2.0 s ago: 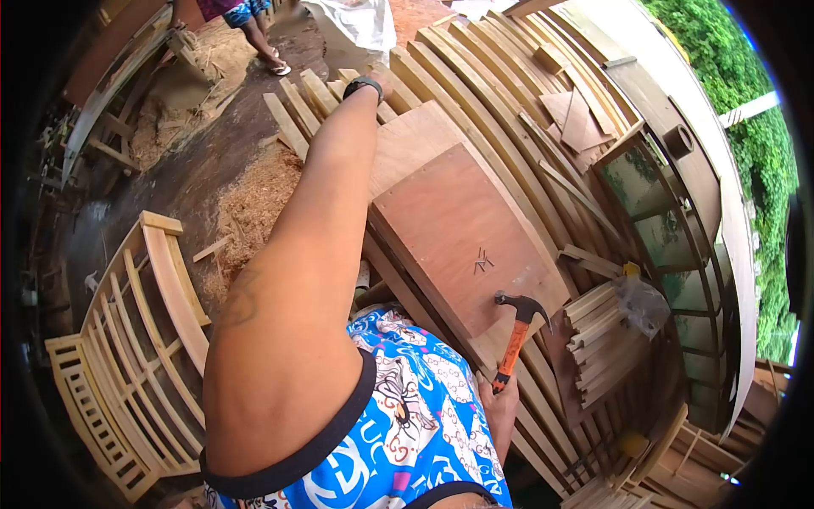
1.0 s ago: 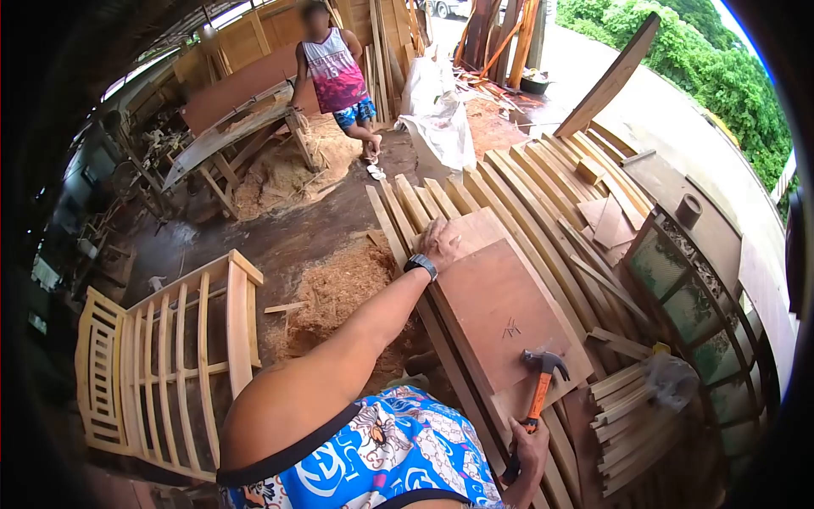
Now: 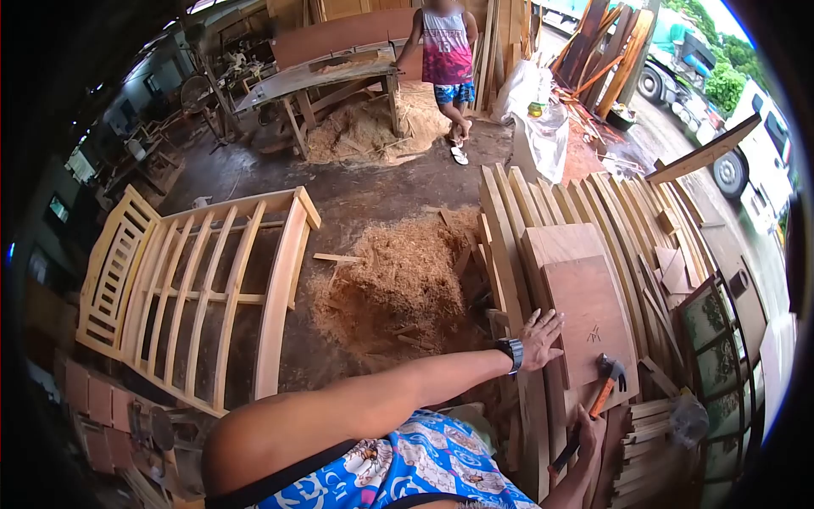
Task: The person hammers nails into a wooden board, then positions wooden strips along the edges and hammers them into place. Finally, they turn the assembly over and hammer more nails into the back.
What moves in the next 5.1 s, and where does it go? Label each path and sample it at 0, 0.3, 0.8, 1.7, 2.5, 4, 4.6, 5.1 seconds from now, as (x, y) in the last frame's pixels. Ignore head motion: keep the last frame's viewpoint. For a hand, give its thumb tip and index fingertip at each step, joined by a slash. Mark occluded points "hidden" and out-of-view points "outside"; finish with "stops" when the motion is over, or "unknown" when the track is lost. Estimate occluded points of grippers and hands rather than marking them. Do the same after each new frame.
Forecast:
single small nail: hidden hidden hidden hidden hidden (575, 350) (555, 343) (562, 338)
left hand: (560, 350)/(562, 321) (537, 413)/(555, 396) (508, 387)/(508, 376) (543, 405)/(543, 398) (595, 339)/(583, 332) (576, 348)/(572, 349) (554, 338)/(553, 336) (569, 339)/(570, 337)
right hand: (581, 405)/(581, 420) (575, 408)/(578, 419) (578, 414)/(582, 425) (585, 409)/(580, 425) (583, 412)/(578, 428) (582, 415)/(581, 430) (592, 420)/(583, 426) (591, 422)/(590, 427)

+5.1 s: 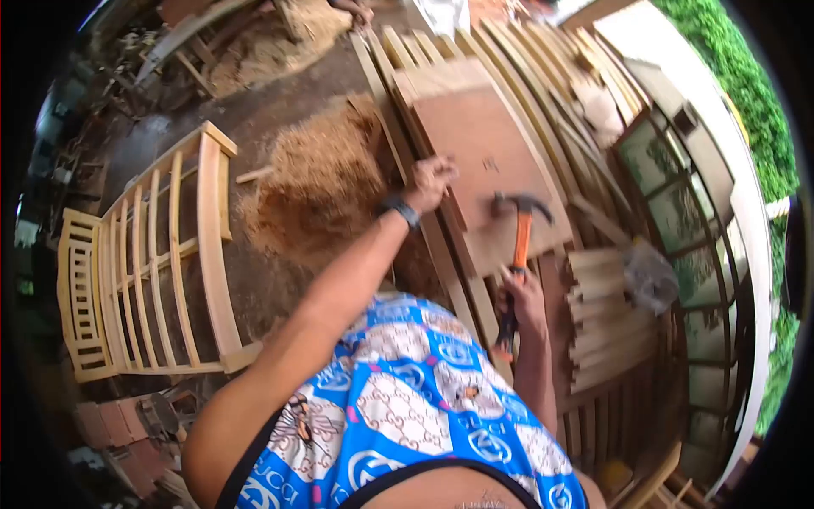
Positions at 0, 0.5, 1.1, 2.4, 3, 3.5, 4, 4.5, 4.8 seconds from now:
claw hammer with orange and black handle: (518, 265) (513, 250) (495, 216) (500, 202) (496, 202) (491, 203) (481, 197) (461, 155) (465, 160)
left hand: (456, 173)/(458, 171) (452, 169)/(454, 171) (454, 176)/(454, 175) (481, 196)/(463, 181) (468, 196)/(440, 191) (468, 196)/(440, 190) (468, 196)/(444, 188) stops
right hand: (502, 270)/(506, 278) (491, 261)/(495, 258) (491, 242)/(499, 200) (492, 226)/(491, 207) (497, 235)/(497, 193) (488, 235)/(488, 196) (491, 232)/(486, 193) (466, 184)/(467, 146) (472, 183)/(471, 148)

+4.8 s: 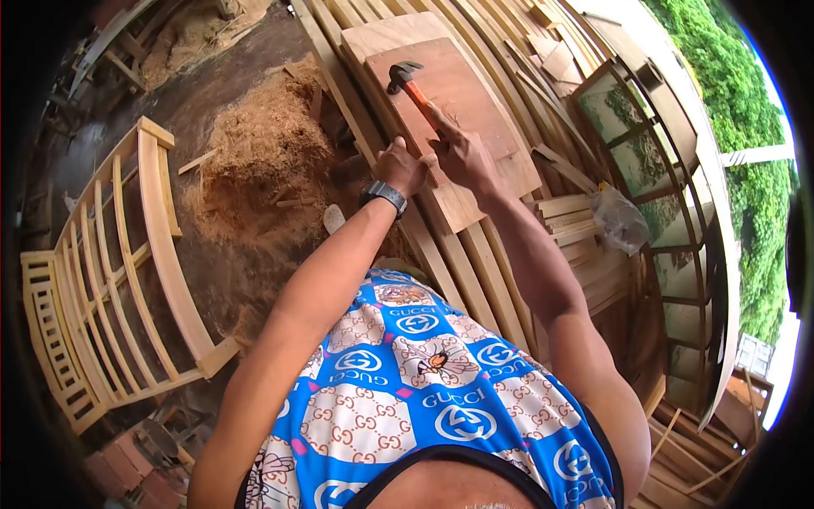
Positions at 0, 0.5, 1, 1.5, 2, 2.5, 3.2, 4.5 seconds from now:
claw hammer with orange and black handle: (430, 115) (508, 230) (492, 224) (500, 231) stops
bunch of small nails: (453, 116) (455, 118) (452, 123) (449, 128) (449, 134) (449, 137) hidden hidden
left hand: (432, 157)/(405, 145) (466, 133)/(447, 92) (459, 167)/(456, 125) (406, 139)/(405, 155) (435, 137)/(432, 132) (441, 143)/(437, 138) (449, 161)/(452, 152) (433, 133)/(439, 137)
right hand: (438, 138)/(435, 101) (491, 233)/(504, 215) (485, 217)/(511, 205) (432, 157)/(456, 133) (453, 161)/(461, 154) (450, 155)/(453, 155) (451, 164)/(452, 164) (455, 161)/(457, 167)

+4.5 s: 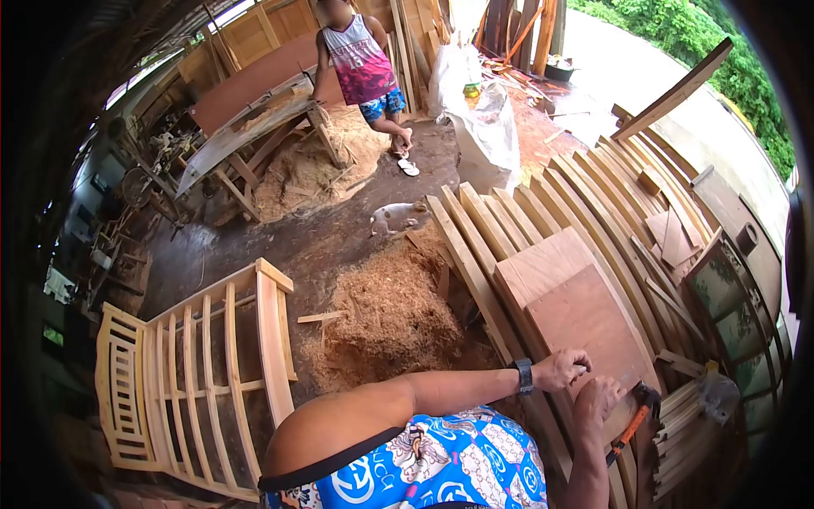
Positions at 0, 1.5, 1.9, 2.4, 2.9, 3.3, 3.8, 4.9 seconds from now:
left hand: (583, 370)/(588, 370) (602, 368)/(605, 370) (609, 377)/(613, 376) (679, 420)/(679, 418) (723, 387)/(719, 390) (720, 396)/(717, 395) (594, 328)/(587, 326) (594, 269)/(577, 251)
right hand: (596, 383)/(596, 386) (602, 380)/(601, 381) (609, 393)/(611, 394) (642, 480)/(656, 469) outside/(632, 502) (642, 489)/(649, 477) (609, 449)/(617, 434) (597, 476)/(616, 470)

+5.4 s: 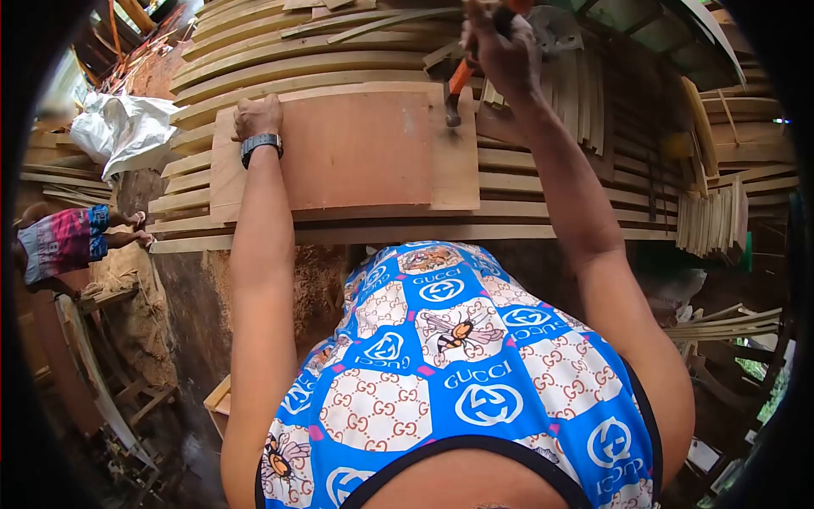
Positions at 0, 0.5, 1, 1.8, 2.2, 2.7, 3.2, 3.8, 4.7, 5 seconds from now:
claw hammer with orange and black handle: (468, 64) (437, 171) (402, 178) (408, 186) (403, 186) (397, 193) (400, 195) (389, 194) (438, 206) (403, 162)
left hand: (270, 97)/(250, 105) (263, 96)/(245, 108) (265, 100)/(252, 111) (257, 106)/(246, 107) (258, 106)/(247, 106) (260, 103)/(248, 104) (259, 104)/(248, 106) (261, 109)/(249, 107) (381, 219)/(370, 172) (371, 210)/(368, 180)
right hand: (473, 3)/(478, 26) (343, 143)/(385, 153) (328, 163)/(357, 162) (325, 162)/(359, 166) (319, 166)/(350, 171) (323, 185)/(359, 182) (332, 188)/(365, 188) (302, 180)/(335, 184) (381, 224)/(397, 210) (370, 178)/(385, 173)

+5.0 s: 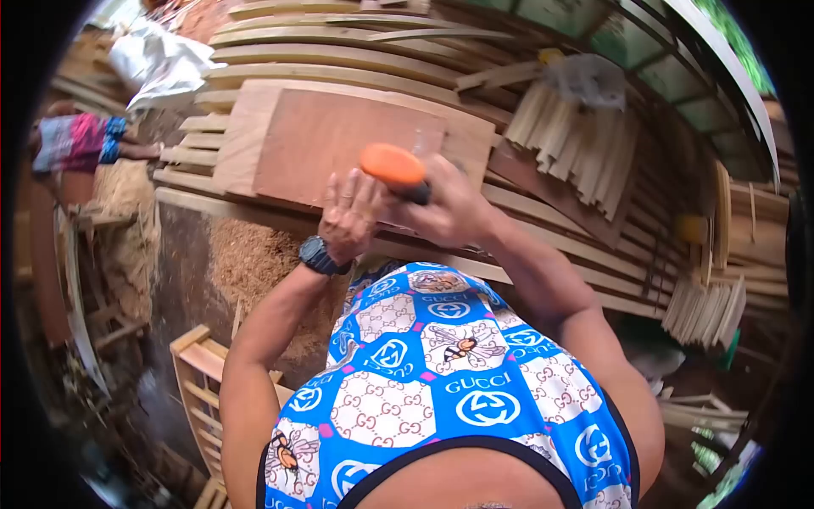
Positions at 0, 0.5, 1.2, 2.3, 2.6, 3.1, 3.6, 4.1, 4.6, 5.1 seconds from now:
claw hammer with orange and black handle: (413, 193) (447, 107) (477, 110) (520, 169) (521, 220) (453, 177) (435, 170) (465, 187) (466, 172) (448, 169)
reddish plywood panel with wooden frame: (350, 150) (354, 155) (332, 115) (306, 157) (308, 167) (308, 168) (314, 165) (317, 164) stops
left hand: (375, 218)/(380, 190) (378, 219)/(389, 190) (334, 187)/(325, 152) (301, 83)/(291, 78) (366, 152)/(354, 84) (365, 158)/(362, 94) (371, 153)/(367, 93) unknown
right hand: (377, 203)/(394, 200) (392, 33)/(418, 62) (447, 30)/(456, 58) (537, 172)/(502, 154) (518, 197)/(513, 202) (442, 186)/(446, 132) (428, 174)/(419, 129) (447, 181)/(461, 134) (443, 177)/(451, 131) (439, 178)/(430, 134)

